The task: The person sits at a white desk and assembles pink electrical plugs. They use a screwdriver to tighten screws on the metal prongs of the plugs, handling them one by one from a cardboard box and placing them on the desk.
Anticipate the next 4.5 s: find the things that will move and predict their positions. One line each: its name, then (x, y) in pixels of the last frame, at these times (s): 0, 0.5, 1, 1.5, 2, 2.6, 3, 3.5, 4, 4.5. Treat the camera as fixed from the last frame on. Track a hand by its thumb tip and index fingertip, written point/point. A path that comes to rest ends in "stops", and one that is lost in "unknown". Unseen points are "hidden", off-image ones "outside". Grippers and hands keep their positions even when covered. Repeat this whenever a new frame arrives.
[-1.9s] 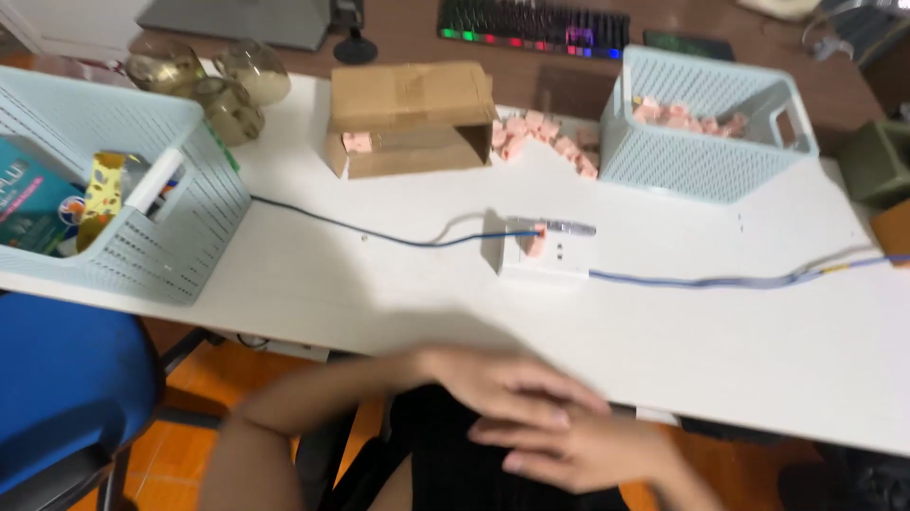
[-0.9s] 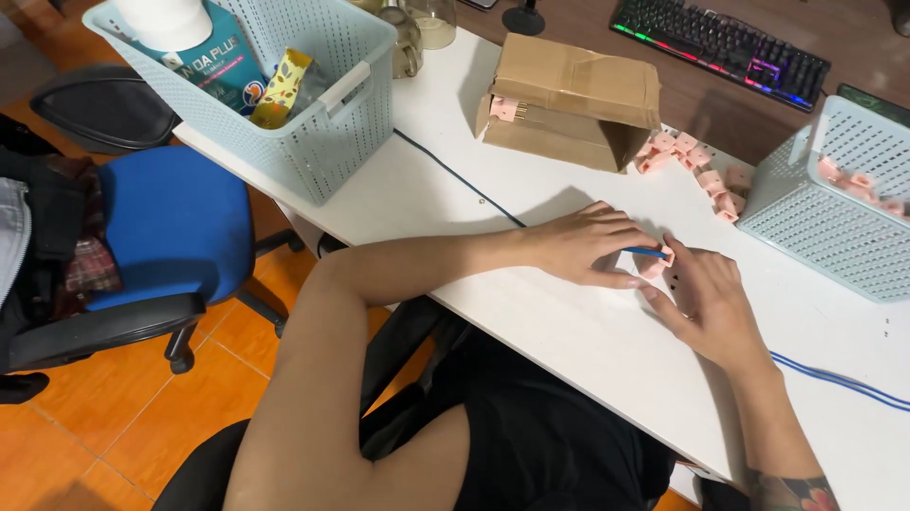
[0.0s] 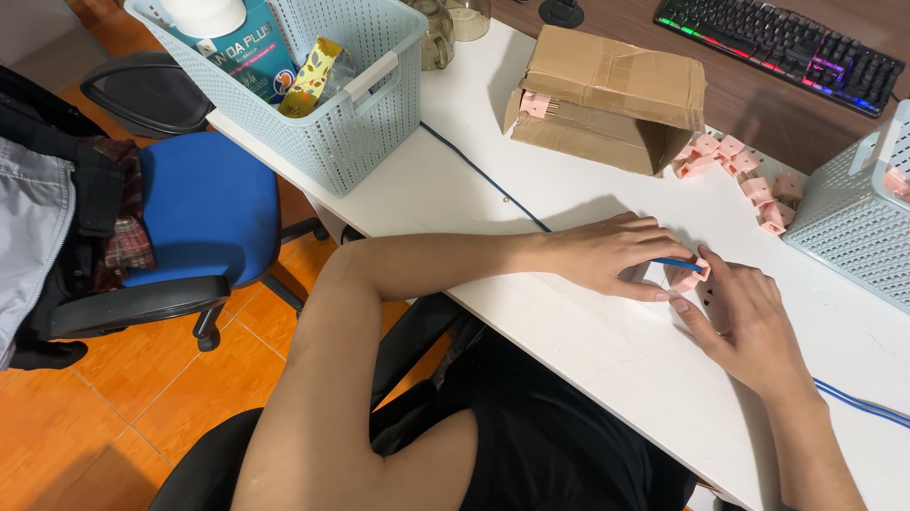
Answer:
pink plug with blue cord: (691, 275) (691, 275) (698, 271) (697, 272) (699, 272) (758, 278) (743, 287) (734, 288) stops
left hand: (667, 296)/(696, 261) (666, 299)/(692, 261) (662, 300)/(677, 258) (662, 301)/(677, 257) (662, 303)/(672, 251) (663, 309)/(676, 257) (666, 301)/(677, 251) (665, 302)/(678, 253) (663, 302)/(676, 257) (660, 302)/(672, 260)
right hand: (681, 310)/(702, 251) (681, 312)/(703, 250) (690, 283)/(698, 270) (684, 283)/(695, 267) (696, 268)/(688, 277) (730, 278)/(744, 269) (720, 290)/(731, 276) (707, 294)/(723, 276) (711, 300)/(720, 283) (715, 296)/(713, 288)

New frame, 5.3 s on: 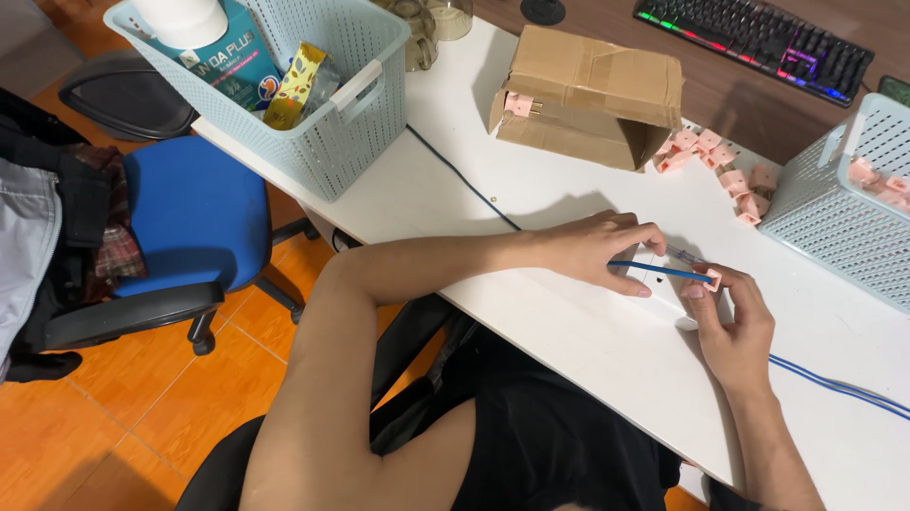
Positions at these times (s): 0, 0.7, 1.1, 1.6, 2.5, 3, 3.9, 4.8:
left hand: (644, 294)/(655, 256) (644, 295)/(656, 257) (645, 293)/(660, 257) (641, 302)/(675, 247) (621, 191)/(628, 170) (637, 137)/(632, 132) (633, 153)/(624, 147) (650, 160)/(629, 152)
right hand: (697, 285)/(694, 278) (698, 285)/(701, 267) (686, 288)/(692, 260) (659, 289)/(693, 251) (790, 293)/(754, 253) (776, 257)/(764, 239) (726, 281)/(722, 261) (722, 287)/(719, 262)

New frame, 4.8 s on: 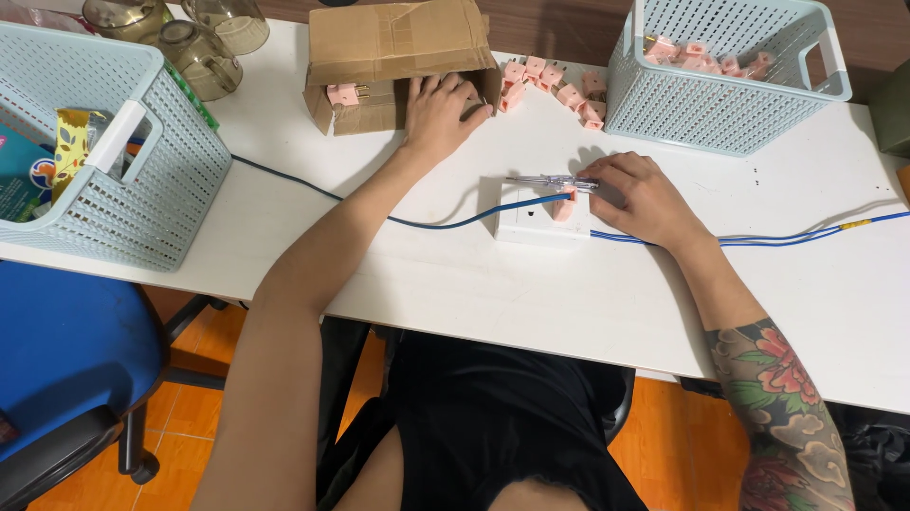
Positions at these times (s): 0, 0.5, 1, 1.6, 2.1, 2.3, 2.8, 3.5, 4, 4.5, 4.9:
left hand: (490, 107)/(472, 106) (475, 103)/(473, 96) (478, 106)/(475, 100) (476, 111)/(475, 103) (475, 111)/(475, 104) (475, 112)/(475, 104) (478, 112)/(477, 105) (479, 109)/(476, 98) (507, 175)/(514, 158) (510, 176)/(514, 170) (511, 178)/(515, 173)

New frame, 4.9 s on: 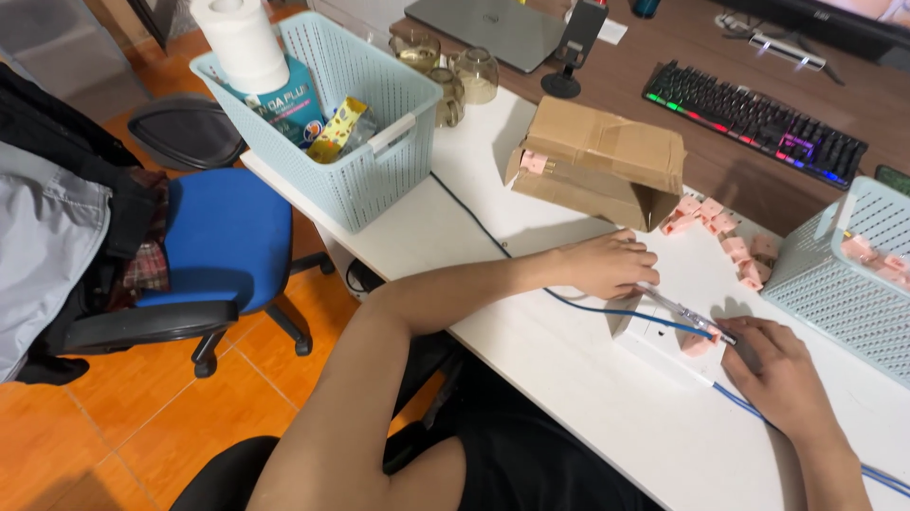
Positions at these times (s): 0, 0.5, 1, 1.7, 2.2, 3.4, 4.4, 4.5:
left hand: (641, 288)/(647, 285) (655, 296)/(672, 285) (643, 352)/(684, 301) (647, 350)/(678, 308) (652, 349)/(678, 309) (655, 347)/(677, 313) (648, 343)/(669, 307) (646, 345)/(667, 303)
right hand: (729, 350)/(723, 322) (729, 344)/(732, 313) (749, 328)/(737, 311) (701, 352)/(702, 317) (707, 349)/(710, 336) (705, 344)/(705, 343) (694, 335)/(696, 334) (684, 341)/(700, 335)

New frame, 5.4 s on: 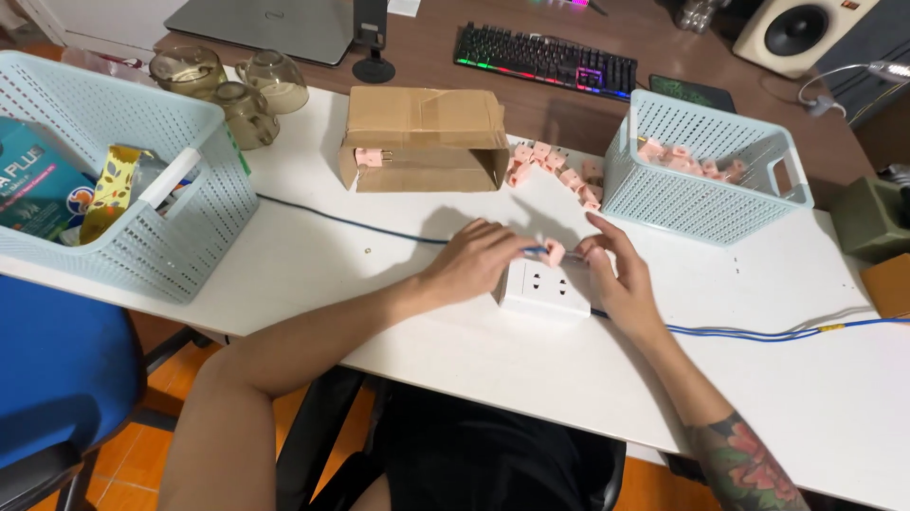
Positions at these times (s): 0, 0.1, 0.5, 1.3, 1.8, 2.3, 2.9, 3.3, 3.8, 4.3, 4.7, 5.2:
pink plug with blue cord: (552, 251) (545, 242) (544, 238) (533, 226) (530, 216) (550, 240) (545, 262) (538, 262) (545, 271) (545, 288) (533, 282) (532, 285)
white socket box with blue wires: (547, 287) (547, 287) (547, 287) (548, 290) (564, 249) (571, 238) (569, 228) stops
clear-handled screwdriver: (573, 255) (573, 255) (565, 254) (588, 279) (599, 258) (613, 250) (568, 263) (584, 263) (599, 246) (619, 233) (604, 253) (577, 265)
left hand: (523, 255)/(537, 247) (511, 243)/(530, 235) (511, 237)/(531, 226) (503, 229)/(521, 218) (501, 223)/(517, 212) (511, 239)/(535, 233) (527, 262)/(545, 235) (532, 257)/(553, 241) (533, 269)/(551, 261) (542, 304)/(553, 282) (533, 293)/(539, 274) (531, 295)/(531, 278)
right hand: (588, 253)/(589, 218) (583, 252)/(579, 223) (553, 259)/(552, 240) (571, 327)/(584, 266) (576, 277)/(607, 240) (592, 246)/(597, 214) (549, 267)/(557, 258) (570, 272)/(565, 259) (593, 251)/(582, 224) (609, 237)/(629, 233) (607, 255)/(605, 230) (573, 269)/(579, 248)

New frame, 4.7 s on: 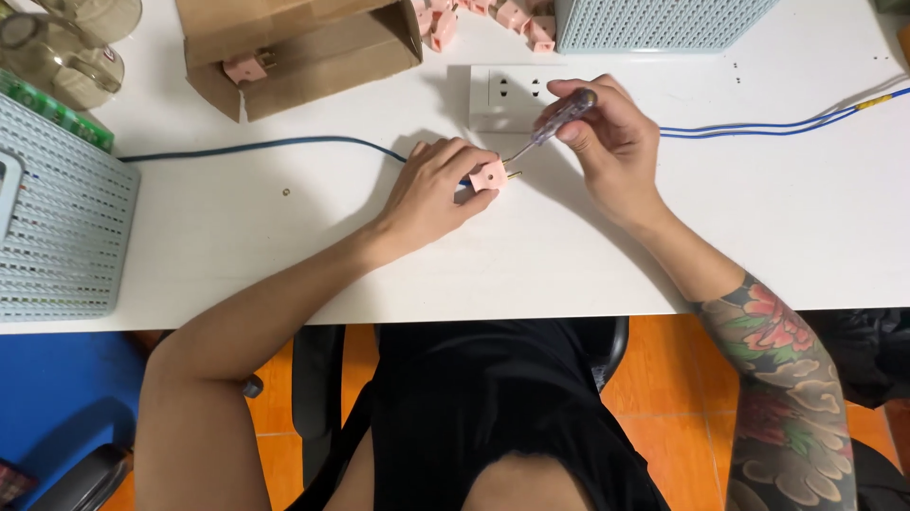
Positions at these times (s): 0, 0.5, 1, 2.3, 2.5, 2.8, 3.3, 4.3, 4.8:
clear-handled screwdriver: (557, 121) (529, 146) (523, 152) (499, 157) (495, 150) (490, 158) (500, 150) stops
right hand: (561, 124)/(555, 87) (525, 152)/(527, 122) (522, 159)/(525, 128) (493, 166)/(491, 138) (483, 166)/(482, 134) (491, 154)/(469, 137) (495, 154)/(487, 126) (499, 146)/(486, 117) (493, 151)/(481, 117)

